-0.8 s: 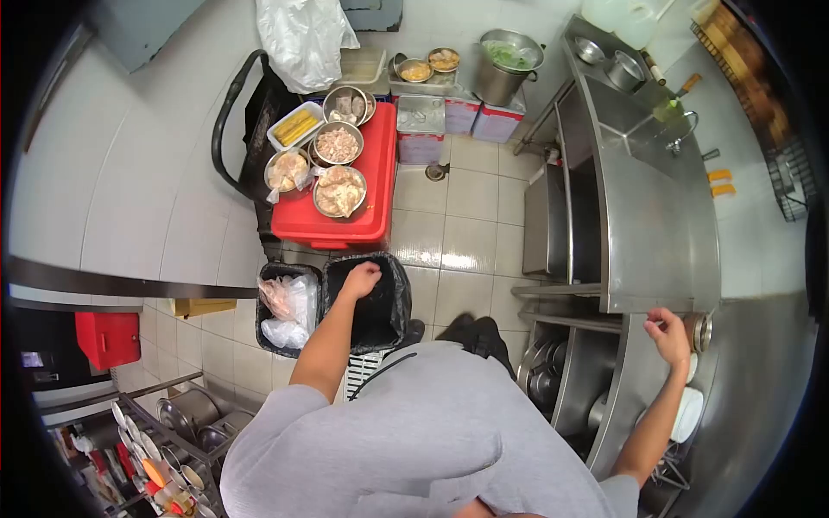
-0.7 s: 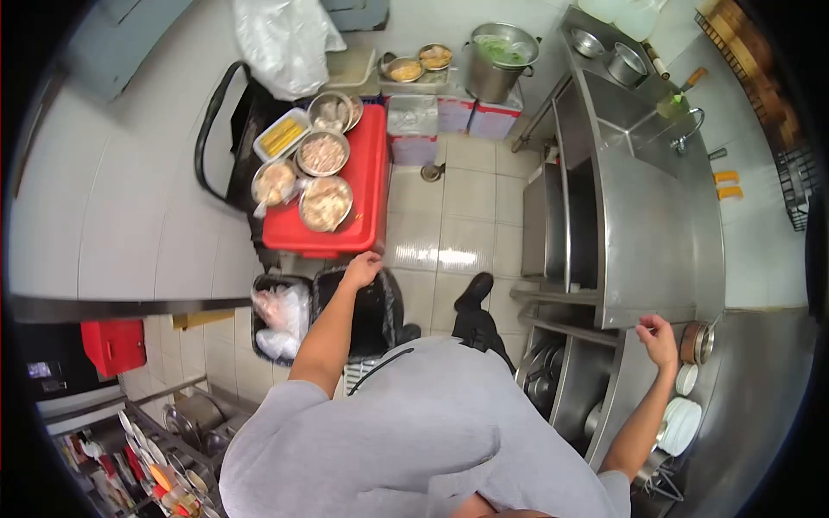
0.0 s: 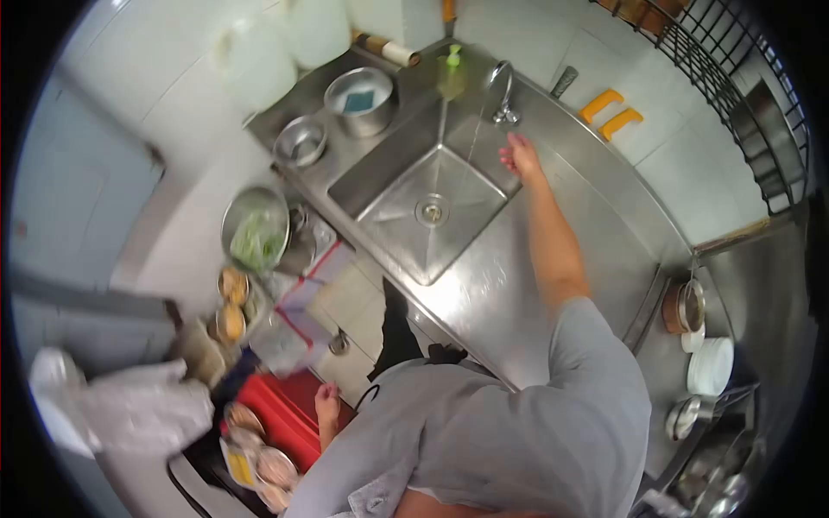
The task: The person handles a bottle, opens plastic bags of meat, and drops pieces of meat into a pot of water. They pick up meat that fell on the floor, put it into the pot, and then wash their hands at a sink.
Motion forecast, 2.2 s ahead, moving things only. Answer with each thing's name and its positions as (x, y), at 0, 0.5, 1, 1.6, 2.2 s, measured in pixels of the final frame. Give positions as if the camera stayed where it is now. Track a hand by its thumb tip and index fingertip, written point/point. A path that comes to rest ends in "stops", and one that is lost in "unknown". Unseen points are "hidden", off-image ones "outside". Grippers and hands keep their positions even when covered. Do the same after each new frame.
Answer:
left hand: (337, 379)/(338, 377) (474, 126)/(480, 125) (497, 119)/(505, 130) (482, 124)/(491, 132) (390, 162)/(392, 160)
right hand: (511, 130)/(511, 133) (513, 115)/(513, 111) (487, 123)/(497, 122) (464, 126)/(465, 126) (514, 112)/(519, 113)

